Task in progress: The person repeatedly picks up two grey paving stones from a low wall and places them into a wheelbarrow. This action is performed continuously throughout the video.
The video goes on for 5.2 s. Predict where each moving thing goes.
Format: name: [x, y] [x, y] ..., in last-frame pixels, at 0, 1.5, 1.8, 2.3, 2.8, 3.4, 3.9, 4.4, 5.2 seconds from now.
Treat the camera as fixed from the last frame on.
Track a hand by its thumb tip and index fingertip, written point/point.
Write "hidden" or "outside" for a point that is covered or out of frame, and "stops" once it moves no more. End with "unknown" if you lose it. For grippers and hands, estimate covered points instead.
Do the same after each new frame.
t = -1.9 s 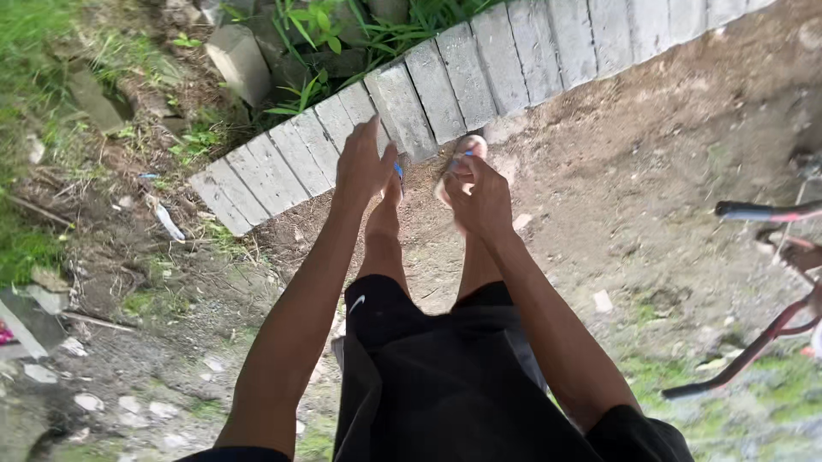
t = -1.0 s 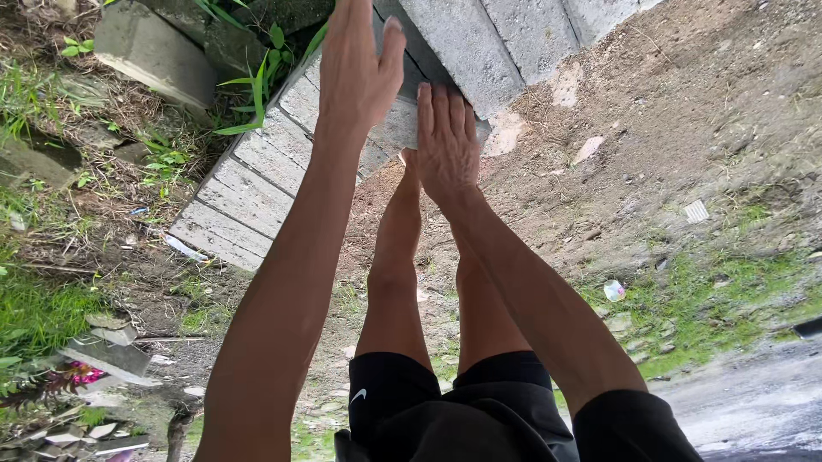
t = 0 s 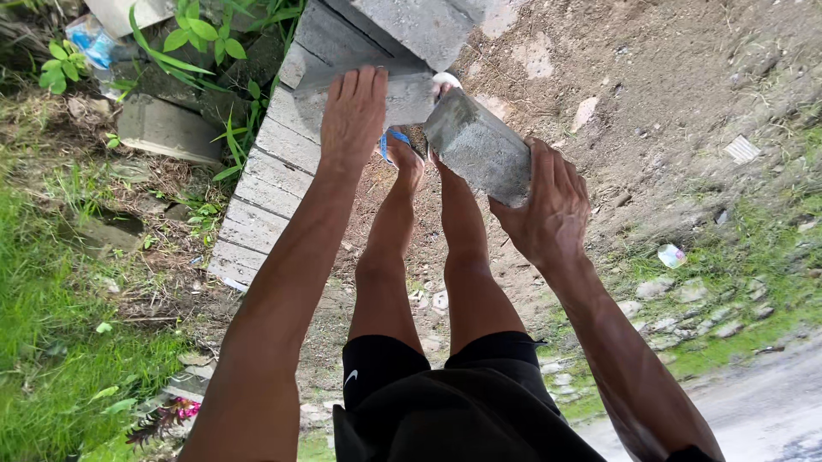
grey paving stone: [483, 149] outside outside outside outside outside outside hidden hidden
grey paving stone: [366, 100] outside outside outside outside outside outside hidden hidden
left hand: [369, 100]/[378, 73] outside outside outside outside unknown
right hand: [490, 201]/[534, 148] outside outside outside outside unknown

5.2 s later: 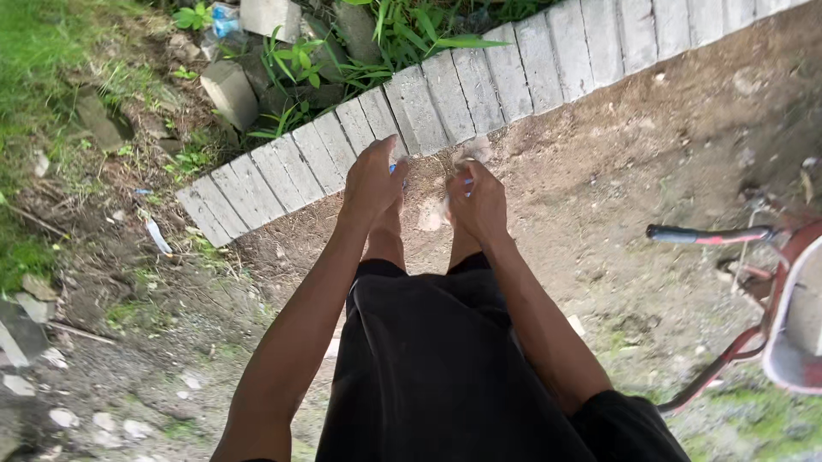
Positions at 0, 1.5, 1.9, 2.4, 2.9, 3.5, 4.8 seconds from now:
grey paving stone: [415, 110] [437, 155] [471, 159] [500, 180] [582, 359] outside outside
grey paving stone: [448, 98] hidden [442, 108] [446, 124] [538, 293] [790, 441] outside
right hand: [450, 177]/[453, 169] [430, 182]/[458, 162] [460, 189]/[491, 169] [479, 211]/[515, 199] [539, 366]/[586, 370] outside outside

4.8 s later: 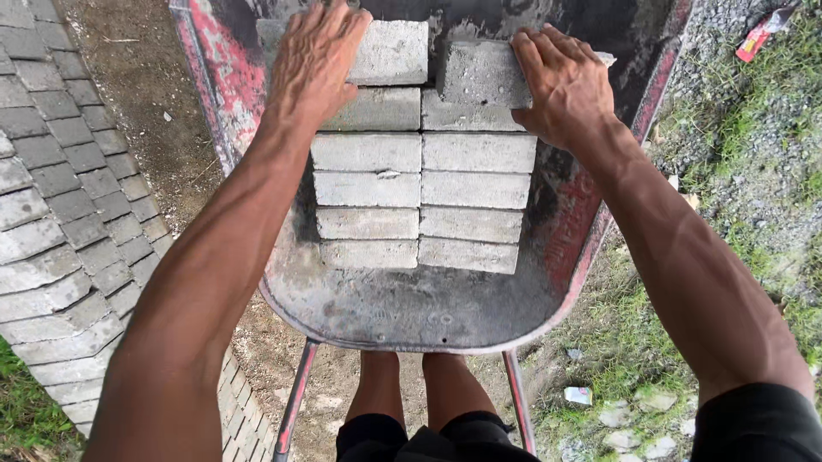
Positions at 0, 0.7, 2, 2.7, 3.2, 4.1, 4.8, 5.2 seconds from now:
grey paving stone: [516, 73] [459, 98] stops
grey paving stone: [353, 54] [333, 85] stops
left hand: [352, 94]/[359, 20] [360, 218]/[334, 178] outside outside outside outside outside outside
right hand: [513, 121]/[516, 38] [410, 209]/[418, 155] outside outside outside outside outside outside

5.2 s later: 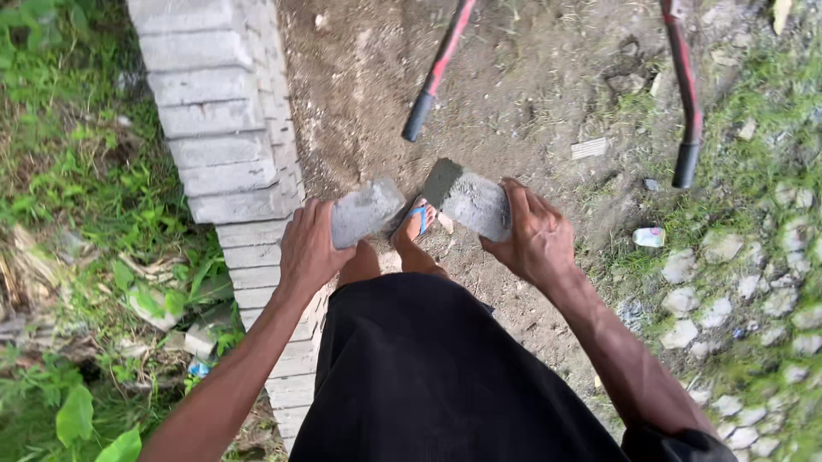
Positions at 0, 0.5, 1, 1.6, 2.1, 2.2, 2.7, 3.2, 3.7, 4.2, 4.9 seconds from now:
grey paving stone: [470, 200] [661, 21] outside outside outside stops
grey paving stone: [363, 214] outside outside outside outside stops
grey paving stone: [235, 205] [235, 205] [235, 205] [235, 205] [235, 205] [235, 205] [235, 205] [235, 205] [235, 205] [235, 205] [226, 232]
left hand: [351, 245]/[334, 203] outside outside outside outside outside [555, 18]/[525, 11] [485, 250]/[462, 254] [346, 326]/[330, 326] [180, 283]/[173, 280] [205, 244]/[196, 245]
right hand: [478, 240]/[503, 188] [694, 40]/outside outside outside outside outside outside [470, 207]/[465, 198] [274, 294]/[289, 286] [206, 261]/[197, 239] [233, 246]/[213, 222]

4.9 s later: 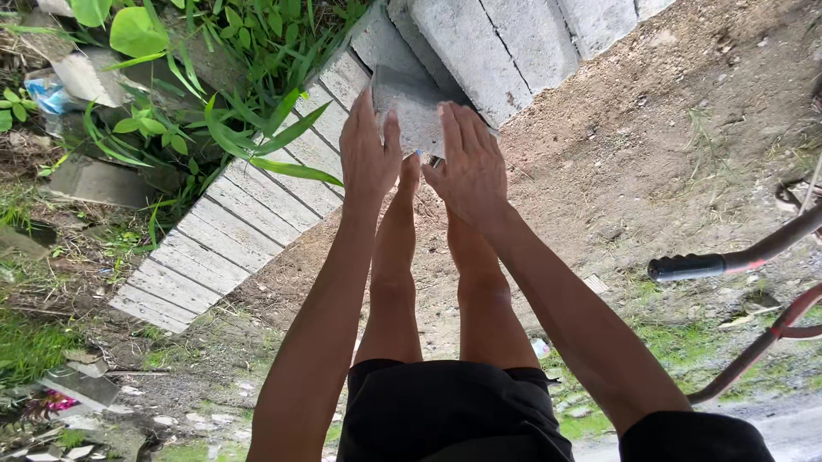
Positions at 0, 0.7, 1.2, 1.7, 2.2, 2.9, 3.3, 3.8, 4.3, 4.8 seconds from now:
grey paving stone: [419, 114] [471, 182] [549, 193] [622, 308] outside outside outside outside outside outside
grey paving stone: [473, 54] [465, 64] [455, 99] [474, 206] [737, 438] outside outside outside outside outside
left hand: [392, 110]/[367, 83] [444, 30]/outside [474, 108]/[495, 86] [475, 255]/[523, 201] outside outside outside outside outside outside
right hand: [420, 160]/[445, 107] [480, 218]/[523, 174] [559, 239]/[616, 206] [640, 382]/[730, 361] outside outside outside outside outside outside

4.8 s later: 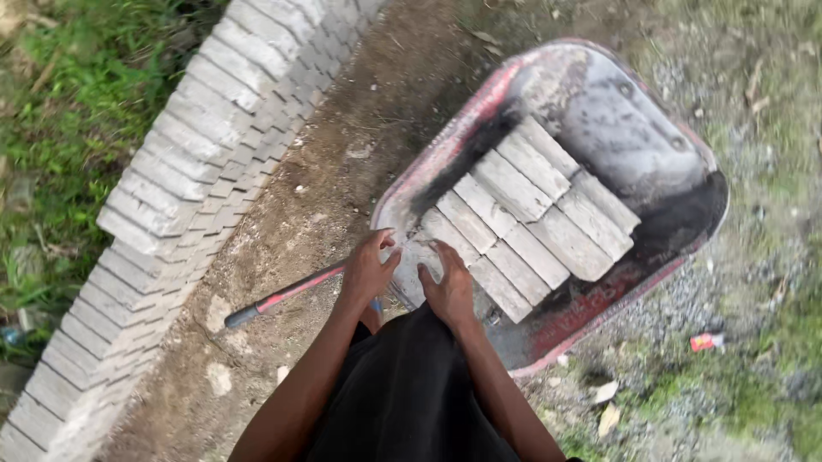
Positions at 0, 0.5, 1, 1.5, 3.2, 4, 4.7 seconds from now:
grey paving stone: [132, 231] [132, 231] [132, 231] [132, 231] [123, 241] [143, 225] [87, 322]
grey paving stone: [145, 210] [145, 210] [145, 210] [145, 210] [137, 201] [139, 207] [43, 279]
left hand: [402, 251]/[394, 231] [178, 387]/[167, 369] [65, 431]/[57, 415] outside [126, 186]/[120, 176] [140, 209]/[143, 202] [24, 300]/[40, 262]
right hand: [423, 265]/[432, 241] [193, 368]/[195, 349] [61, 387]/[75, 379] outside [128, 257]/[135, 229] [137, 248]/[155, 224] [64, 349]/[111, 329]

